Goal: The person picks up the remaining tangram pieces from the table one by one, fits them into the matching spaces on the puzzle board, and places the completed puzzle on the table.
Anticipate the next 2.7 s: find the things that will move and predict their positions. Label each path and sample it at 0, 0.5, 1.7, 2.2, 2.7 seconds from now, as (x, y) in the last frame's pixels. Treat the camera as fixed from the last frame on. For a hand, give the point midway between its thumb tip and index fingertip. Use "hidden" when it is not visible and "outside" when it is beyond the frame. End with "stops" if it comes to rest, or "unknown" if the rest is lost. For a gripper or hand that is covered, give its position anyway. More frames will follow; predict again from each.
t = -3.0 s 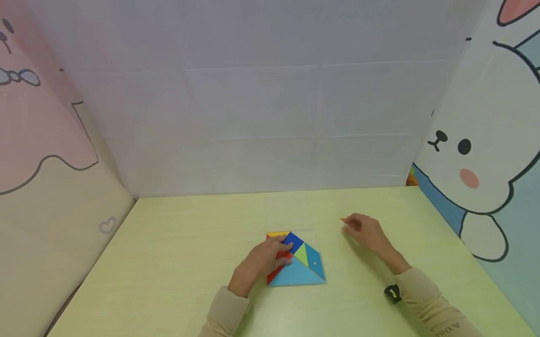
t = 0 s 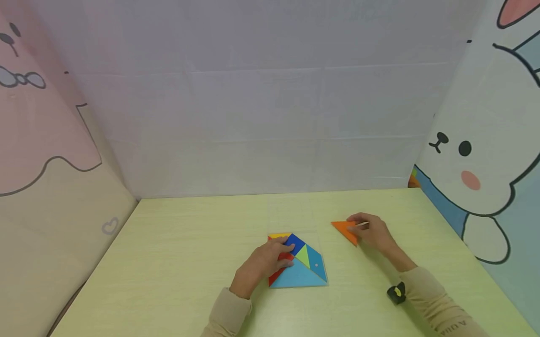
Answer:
orange triangular tangram piece: (347, 229) (337, 231) (318, 237) (312, 237) hidden
right hand: (346, 226) (336, 227) (316, 232) (311, 233) unknown

